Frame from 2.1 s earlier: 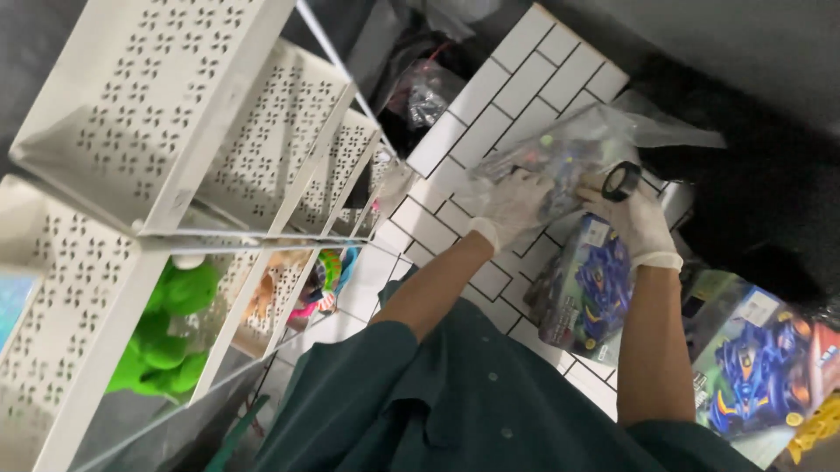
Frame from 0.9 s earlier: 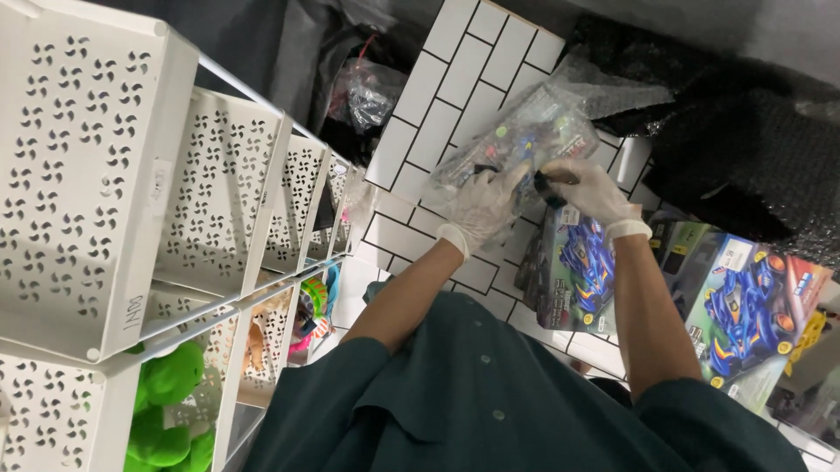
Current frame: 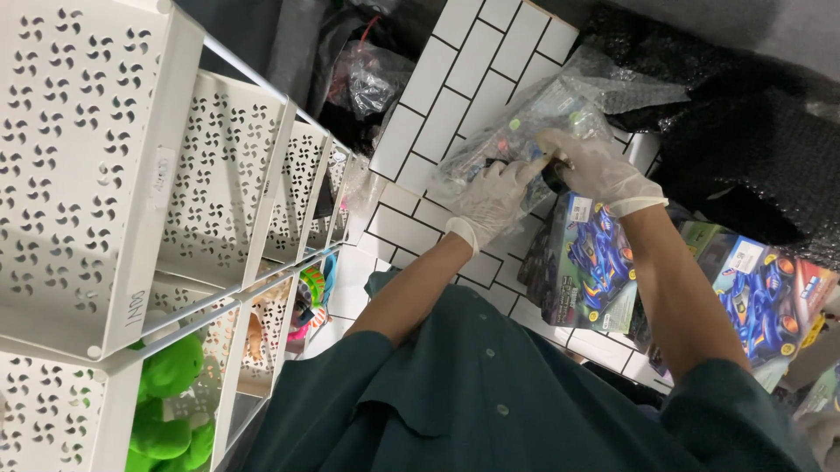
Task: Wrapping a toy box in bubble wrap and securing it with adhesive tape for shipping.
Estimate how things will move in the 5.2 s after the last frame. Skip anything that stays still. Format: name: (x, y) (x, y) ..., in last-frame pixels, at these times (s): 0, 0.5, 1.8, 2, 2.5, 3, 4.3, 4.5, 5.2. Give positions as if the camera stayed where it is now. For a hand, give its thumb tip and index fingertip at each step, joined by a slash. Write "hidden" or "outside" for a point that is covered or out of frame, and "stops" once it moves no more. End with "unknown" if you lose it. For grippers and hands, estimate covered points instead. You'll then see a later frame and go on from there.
left hand: (524, 179)/(541, 160) (526, 184)/(542, 159) (525, 183)/(540, 159) (524, 183)/(538, 162) (525, 184)/(526, 167) (526, 180)/(536, 170) (543, 180)/(542, 159) (545, 172)/(543, 162) (540, 162)/(537, 159)
right hand: (559, 171)/(543, 139) (553, 173)/(532, 134) (543, 184)/(553, 167) (546, 173)/(552, 160) (546, 173)/(556, 170) (555, 172)/(575, 176) (558, 142)/(567, 139) (558, 152)/(580, 170) (541, 162)/(554, 168)

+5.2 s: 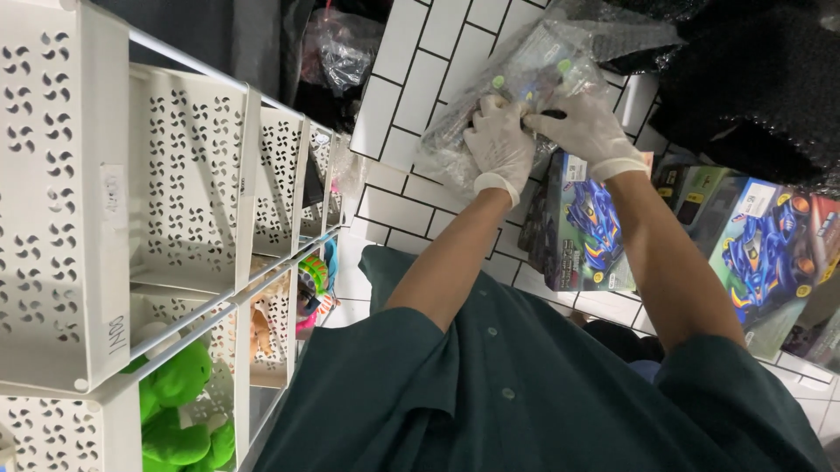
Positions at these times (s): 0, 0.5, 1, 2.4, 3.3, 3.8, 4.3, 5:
toy box in clear bubble wrap: (514, 100) (514, 101) (510, 100) (544, 117) (533, 113) (533, 109) (524, 122) (525, 118)
black tape roll: (551, 123) (553, 121) (546, 119) (624, 67) (619, 65) (659, 59) (618, 72) (608, 61)
left hand: (531, 123)/(527, 121) (523, 122)/(525, 131) (517, 122)/(520, 127) (586, 61)/(576, 41) (578, 73)/(582, 57) (565, 85)/(590, 36) (561, 81)/(572, 68) (562, 89)/(580, 47)
right hand: (531, 125)/(546, 129) (536, 119)/(544, 125) (536, 108)/(543, 122) (592, 75)/(629, 57) (595, 66)/(614, 64) (650, 47)/(644, 58) (630, 47)/(617, 56) (594, 55)/(590, 54)

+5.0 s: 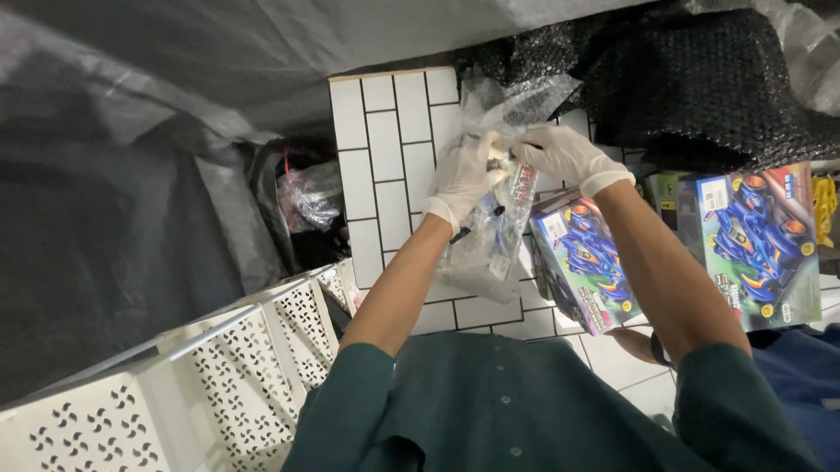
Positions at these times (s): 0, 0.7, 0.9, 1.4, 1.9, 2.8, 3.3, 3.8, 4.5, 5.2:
black tape roll: (528, 149) (504, 149) (514, 152) (527, 151) (503, 159) (521, 155) stops
left hand: (504, 177)/(500, 143) (506, 172)/(495, 147) (506, 174)/(494, 154) (507, 172)/(500, 149) (507, 172)/(496, 155) (510, 171)/(498, 165) (493, 178)/(493, 167) (502, 180)/(500, 154) (503, 186)/(508, 159) (500, 190)/(506, 167)
right hand: (514, 154)/(511, 148) (497, 155)/(511, 155) (507, 155)/(520, 155) (514, 153)/(519, 159) (490, 166)/(507, 160) (508, 156)/(514, 152) (511, 155)/(517, 152) (515, 147)/(519, 150) (514, 139)/(516, 141) (526, 162)/(525, 152)

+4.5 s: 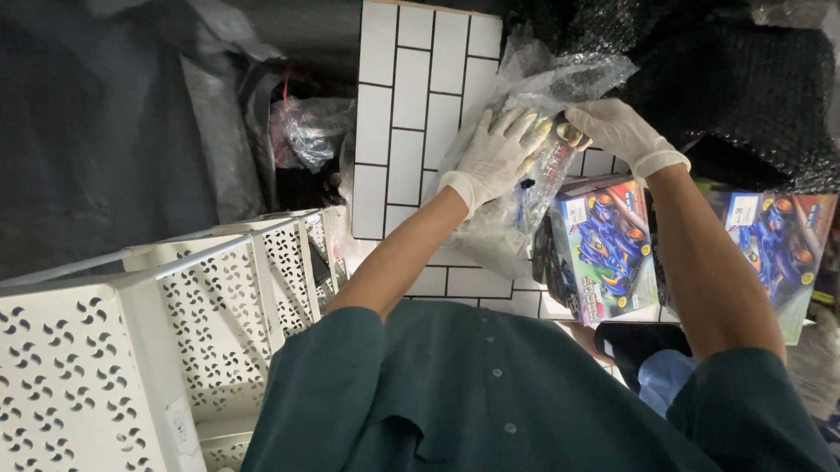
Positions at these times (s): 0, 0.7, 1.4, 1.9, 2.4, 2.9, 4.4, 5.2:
black tape roll: (571, 131) (568, 128) (581, 132) (574, 129) (568, 128) (570, 130) (614, 136) (592, 144)
left hand: (533, 159)/(546, 131) (529, 163)/(541, 140) (533, 159)/(548, 127) (539, 166)/(551, 138) (542, 168)/(549, 141) (547, 178)/(545, 145) (582, 103)/(587, 97) (578, 103)/(562, 95)
right hand: (566, 109)/(562, 113) (565, 138)/(565, 127) (571, 130)/(579, 129) (561, 134)/(579, 128) (553, 130)/(562, 128) (550, 128)/(556, 135) (613, 144)/(615, 143) (555, 96)/(539, 109)

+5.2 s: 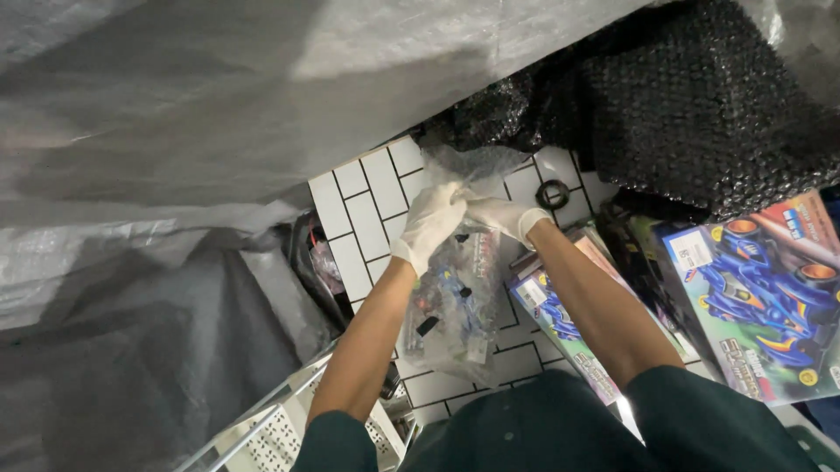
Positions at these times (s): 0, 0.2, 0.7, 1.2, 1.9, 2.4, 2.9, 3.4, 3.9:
toy box in clear bubble wrap: (454, 286) (449, 289) (432, 299) (440, 303) (439, 308) (431, 303) (433, 299) (433, 316) (434, 325)
left hand: (475, 201)/(467, 191) (453, 198)/(465, 196) (419, 225)/(431, 219) (456, 259)/(460, 227) (452, 277)/(461, 268) (469, 258)/(477, 241) (465, 278)/(451, 226) (474, 284)/(414, 220) (424, 262)/(410, 232)
right hand: (449, 207)/(460, 206) (431, 225)/(434, 215) (422, 181)/(426, 195) (467, 230)/(456, 203) (466, 231)/(467, 225) (430, 204)/(443, 176) (430, 216)/(424, 208) (431, 240)/(419, 229) (424, 243)/(416, 234)

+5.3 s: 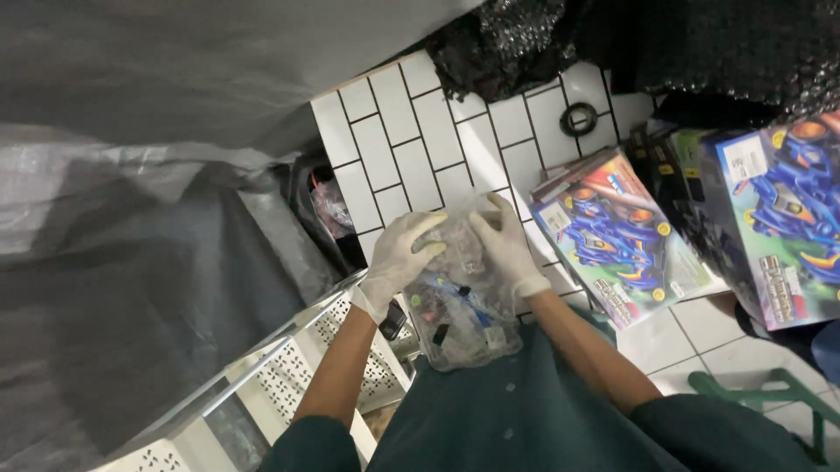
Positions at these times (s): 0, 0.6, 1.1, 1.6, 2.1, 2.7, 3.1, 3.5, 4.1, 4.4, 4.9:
toy box in clear bubble wrap: (457, 288) (456, 290) (461, 291) (462, 292) (459, 295) (447, 297) (444, 298) stops
black tape roll: (577, 119) (577, 119) (577, 119) (577, 119) (572, 118) (467, 197) (452, 210) (452, 209) (464, 218) (471, 232) (462, 252)
left hand: (451, 249)/(443, 217) (452, 257)/(446, 226) (451, 257)/(477, 220) (465, 255)/(461, 219) (473, 259)/(425, 229) (435, 251)/(426, 231) (430, 248)/(416, 216) (431, 247)/(418, 220) (433, 252)/(435, 236) (432, 255)/(434, 240) (433, 251)/(436, 242)
right hand: (472, 215)/(489, 194) (480, 240)/(481, 234) (476, 247)/(477, 244) (493, 214)/(495, 200) (570, 128)/(575, 96) (434, 186)/(436, 187) (417, 209)/(423, 210) (423, 218)/(425, 207) (439, 227)/(441, 211) (449, 243)/(449, 224) (438, 268)/(435, 247)

